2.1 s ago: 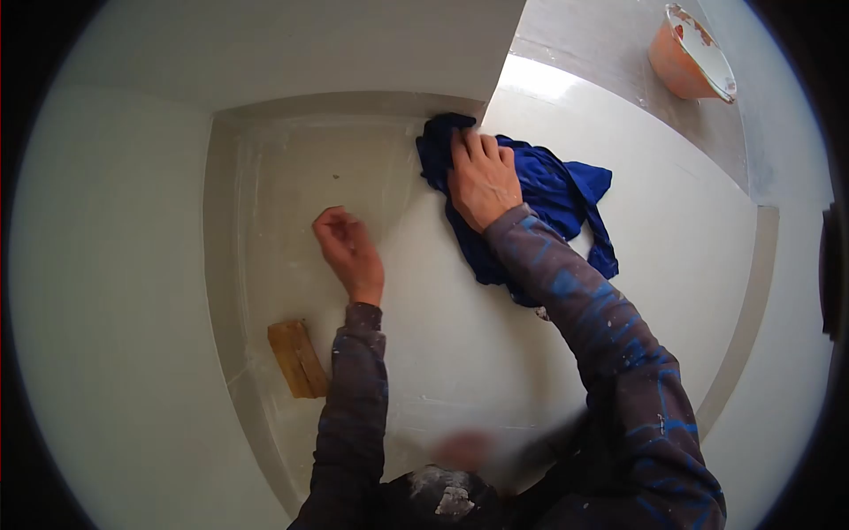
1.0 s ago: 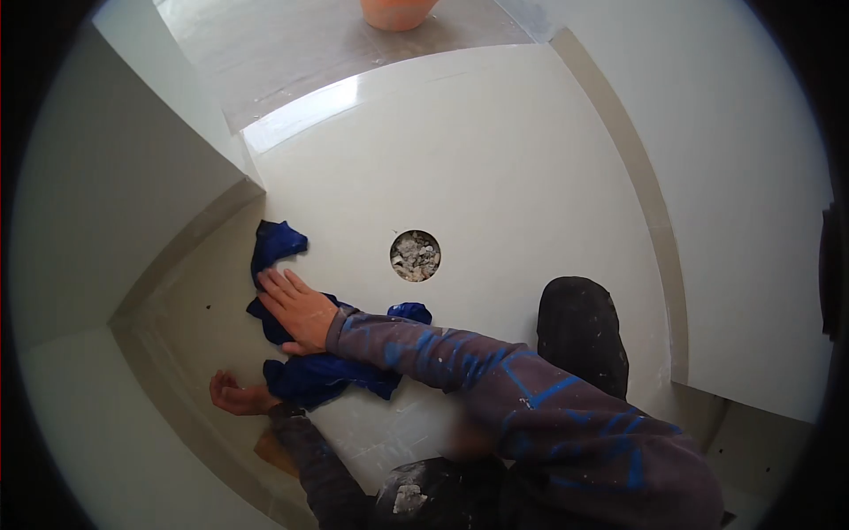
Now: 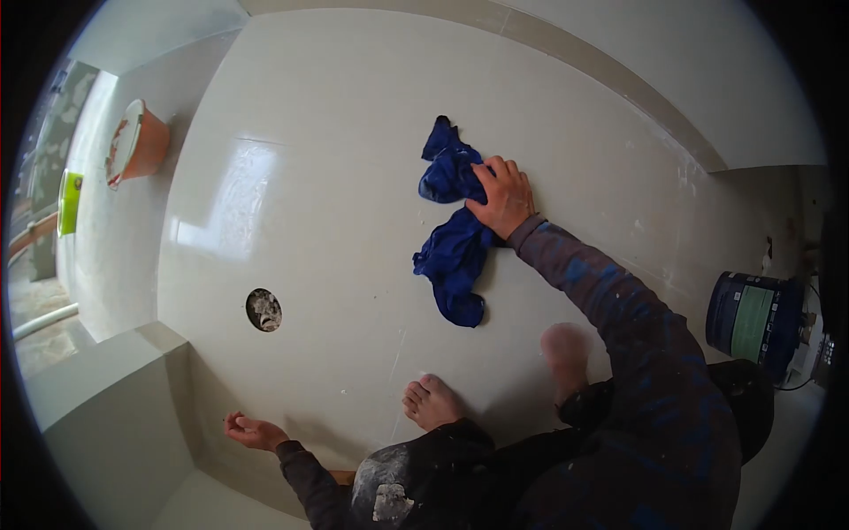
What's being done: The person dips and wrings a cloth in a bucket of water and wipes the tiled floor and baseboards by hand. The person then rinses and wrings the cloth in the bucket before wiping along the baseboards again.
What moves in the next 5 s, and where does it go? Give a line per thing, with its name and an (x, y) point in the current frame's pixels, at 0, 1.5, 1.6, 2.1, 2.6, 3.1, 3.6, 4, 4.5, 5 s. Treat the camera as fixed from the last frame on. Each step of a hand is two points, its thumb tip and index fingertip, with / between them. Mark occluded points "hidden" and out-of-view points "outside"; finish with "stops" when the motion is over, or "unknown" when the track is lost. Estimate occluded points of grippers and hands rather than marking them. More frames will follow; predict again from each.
blue cloth: (458, 223) (604, 377) (650, 377) (791, 365) (801, 351) hidden hidden hidden (793, 335) (803, 332)
left hand: (236, 420)/(232, 415) (427, 240)/(426, 220) (430, 238)/(427, 221) (420, 226)/(416, 224) (435, 268)/(428, 267) (569, 412)/(559, 393) (778, 407)/(780, 396) (803, 372)/(806, 366) (799, 356)/(808, 330) (788, 342)/(793, 315)
right hand: (470, 202)/(473, 168) (601, 363)/(590, 344) (648, 363)/(638, 347) unknown

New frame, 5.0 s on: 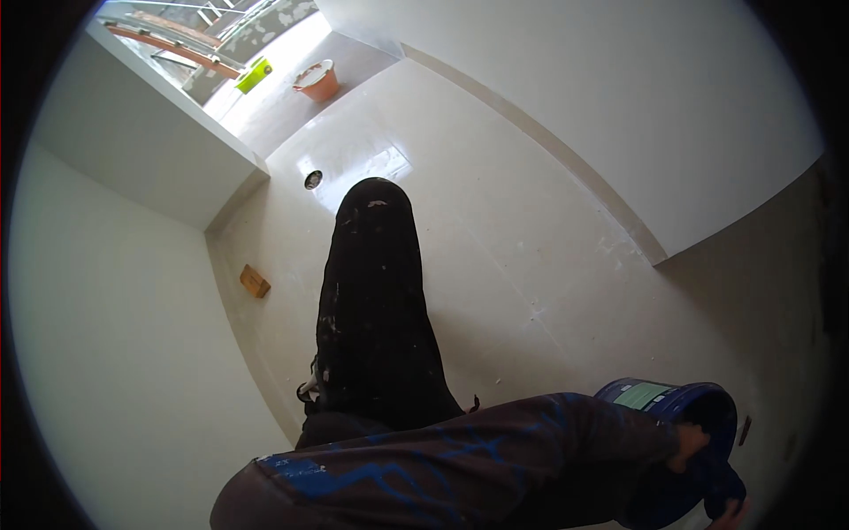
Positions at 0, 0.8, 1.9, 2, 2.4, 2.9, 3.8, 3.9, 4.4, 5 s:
blue cloth: (714, 477) (738, 463) (684, 481) (695, 479) (701, 480) (699, 473) (689, 481) (695, 487) (698, 504) (691, 470)
left hand: (677, 473)/(703, 442) (756, 464)/(780, 433) (659, 474)/(701, 469) (675, 462)/(718, 463) (695, 466)/(719, 464) (696, 459)/(702, 440) (692, 491)/(705, 451) (722, 471)/(707, 455) (744, 463)/(718, 488) (715, 475)/(710, 463)
right hand: (734, 496)/(746, 490) (660, 462)/(677, 443) (696, 477)/(693, 458) (701, 489)/(702, 465) (687, 495)/(700, 475) (684, 482)/(704, 478) (710, 492)/(713, 459) (709, 491)/(712, 462) (704, 519)/(713, 498) (672, 475)/(684, 460)

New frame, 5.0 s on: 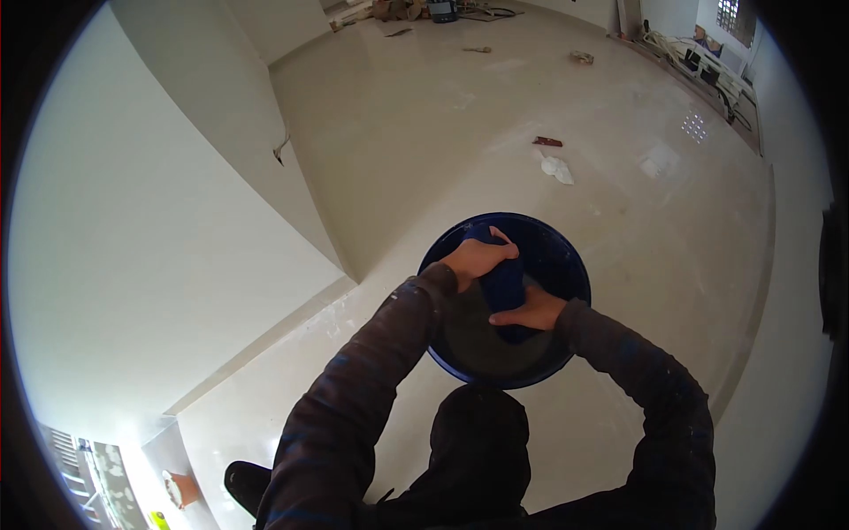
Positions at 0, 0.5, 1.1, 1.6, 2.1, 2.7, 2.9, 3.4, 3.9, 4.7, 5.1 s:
blue cloth: (504, 285) (486, 316) (490, 282) (524, 229) (511, 250) (518, 260) (514, 266) (491, 281) (275, 354) (342, 413) (380, 422)
left hand: (513, 249)/(505, 254) (507, 331)/(517, 315) (528, 261)/(508, 258) (515, 188)/(500, 178) (447, 188)/(527, 174) (519, 267)/(499, 234) (511, 280)/(491, 247) (474, 287)/(438, 254) (258, 403)/(231, 346) (339, 436)/(328, 409) (372, 446)/(374, 433)
right hand: (497, 319)/(498, 290) (506, 285)/(484, 266) (541, 252)/(528, 243) (496, 280)/(501, 249) (539, 261)/(470, 247) (482, 298)/(477, 279) (491, 306)/(480, 292) (489, 312)/(494, 279) (321, 356)/(298, 311) (366, 418)/(358, 407) (392, 435)/(391, 430)

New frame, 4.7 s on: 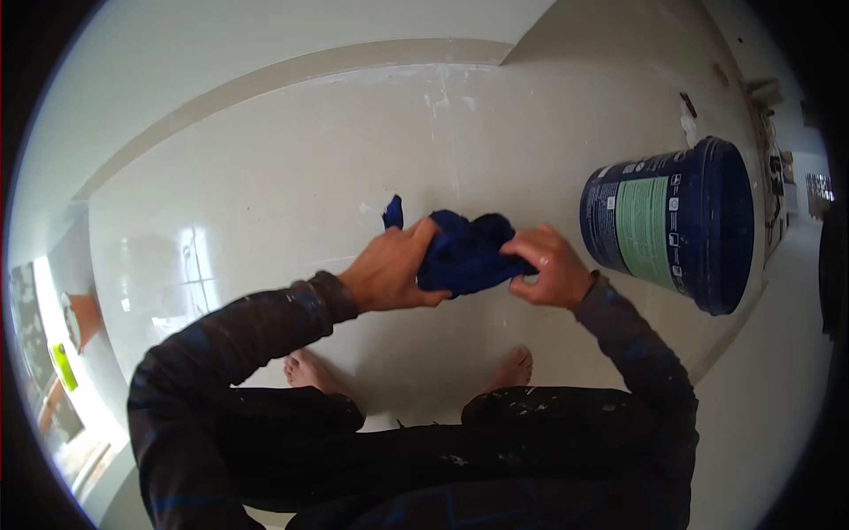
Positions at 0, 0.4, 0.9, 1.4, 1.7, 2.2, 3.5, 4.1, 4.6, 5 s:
blue cloth: (464, 254) (443, 268) (459, 181) (463, 234) (468, 216) (466, 223) (478, 182) (485, 206) (479, 180) (481, 196)
left hand: (440, 298)/(434, 237) (418, 303)/(439, 287) (436, 220)/(454, 195) (434, 259)/(456, 241) (441, 249)/(462, 231) (438, 249)/(461, 229) (460, 200)/(452, 194) (447, 248)/(442, 237) (445, 182)/(446, 164) (443, 244)/(438, 237)
right hand: (515, 280)/(506, 256) (454, 294)/(457, 287) (472, 212)/(471, 201) (473, 259)/(473, 248) (479, 248)/(479, 239) (475, 248)/(476, 237) (541, 329)/(539, 320) (533, 297)/(533, 288) (541, 291)/(539, 283) (533, 272)/(530, 265)

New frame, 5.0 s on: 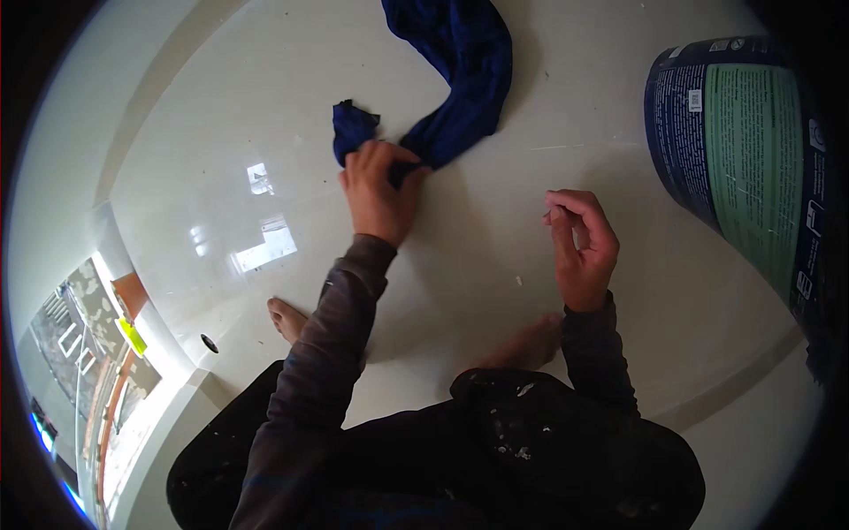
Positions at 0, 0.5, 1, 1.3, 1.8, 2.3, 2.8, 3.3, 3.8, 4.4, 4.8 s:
blue cloth: (467, 86) (411, 92) (418, 86) (421, 86) (397, 88) (372, 102) (227, 107) (153, 40) hidden (161, 189) (116, 243)
left hand: (415, 167)/(401, 158) (377, 186)/(365, 183) (404, 169)/(383, 164) (406, 166)/(387, 163) (318, 171)/(271, 165) (287, 132)/(274, 140) (235, 121)/(243, 128) (237, 170)/(276, 135) (187, 206)/(216, 196) (153, 189)/(158, 165) (120, 196)/(145, 175)
right hand: (558, 211)/(553, 199) (557, 200)/(551, 185) (576, 187)/(575, 171) (573, 186)/(571, 171) (590, 238)/(589, 224) (421, 34)/outside (167, 46)/(187, 18) unknown

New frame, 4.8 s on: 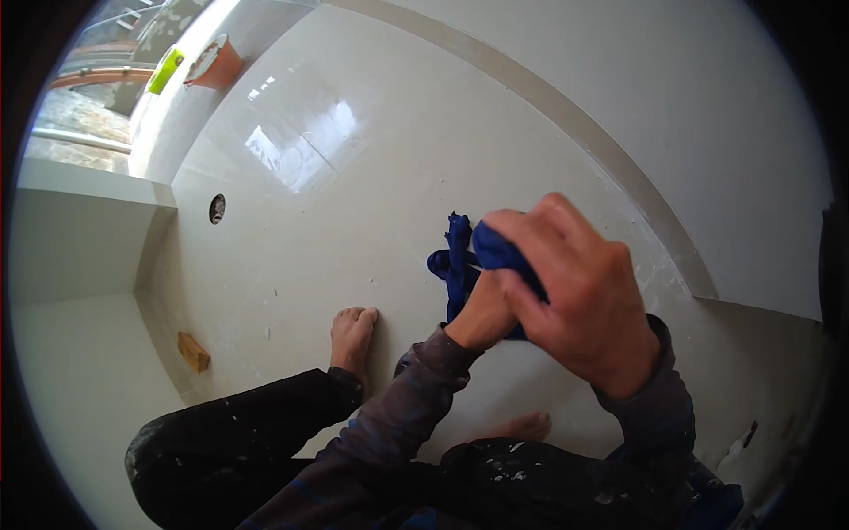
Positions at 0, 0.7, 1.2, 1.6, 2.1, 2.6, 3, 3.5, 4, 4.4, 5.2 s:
blue cloth: (488, 254) (443, 209) (443, 155) (445, 146) (452, 155) (441, 145) (476, 142) (426, 127) (429, 114) (401, 113) (410, 83)
left hand: (542, 257)/(551, 269) (414, 138)/(409, 136) (466, 90)/(456, 92) (466, 92)/(455, 97) (472, 105)/(457, 108) (468, 70)/(453, 71) (557, 160)/(546, 158) (455, 71)/(449, 67) (492, 109)/(489, 102) (417, 48)/(407, 55) (429, 44)/(439, 41)
right hand: (515, 271)/(507, 236) (618, 259)/(622, 236) (600, 249)/(610, 226) (600, 251)/(610, 228) (602, 250)/(611, 226) (601, 249)/(611, 225) (602, 254)/(612, 228) (603, 251)/(612, 229) (602, 252)/(610, 228) (604, 253)/(611, 230) (601, 247)/(611, 235)

